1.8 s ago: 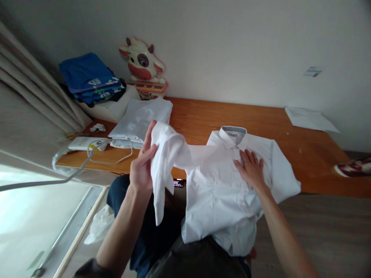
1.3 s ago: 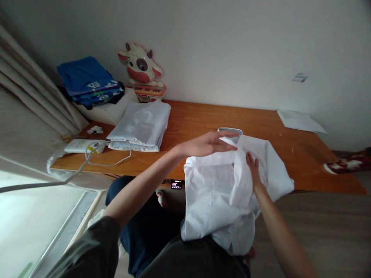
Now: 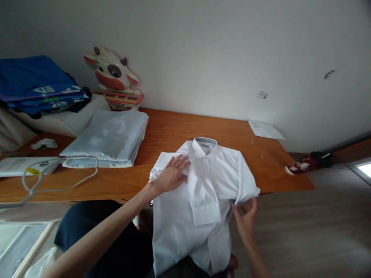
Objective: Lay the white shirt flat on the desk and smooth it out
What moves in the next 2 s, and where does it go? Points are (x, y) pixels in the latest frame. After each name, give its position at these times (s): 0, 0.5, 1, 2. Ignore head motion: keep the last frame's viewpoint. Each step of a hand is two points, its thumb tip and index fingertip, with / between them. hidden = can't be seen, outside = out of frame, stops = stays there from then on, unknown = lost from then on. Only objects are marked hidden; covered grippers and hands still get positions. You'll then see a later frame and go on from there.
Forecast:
white long-sleeved shirt: (197, 201) (199, 199) (200, 192) (200, 183)
left hand: (183, 176)/(191, 163) (189, 180)/(196, 170) (180, 192)/(183, 188) (163, 206)/(160, 206)
right hand: (238, 205)/(254, 195) (319, 164)/(310, 154) (200, 174)/(199, 161) (234, 213)/(230, 211)

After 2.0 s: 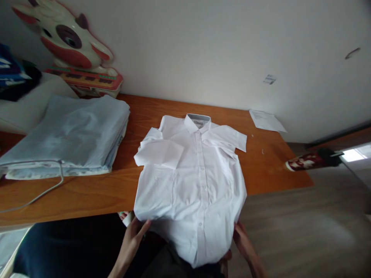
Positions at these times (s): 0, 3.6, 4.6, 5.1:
left hand: (151, 218)/(148, 214) (160, 180)/(164, 173) (136, 164)/(138, 168) (135, 162)/(133, 159)
right hand: (231, 218)/(227, 213) (247, 230)/(240, 217) (164, 126)/(162, 123) (157, 123)/(162, 125)

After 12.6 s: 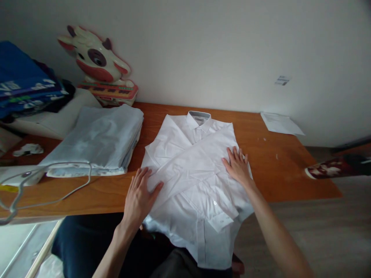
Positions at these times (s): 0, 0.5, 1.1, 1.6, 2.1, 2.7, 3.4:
left hand: (161, 183)/(154, 171) (174, 210)/(172, 208) outside/(273, 277) (216, 222)/(214, 224) (194, 237)/(197, 254) (156, 204)/(172, 201) (144, 221)/(145, 221)

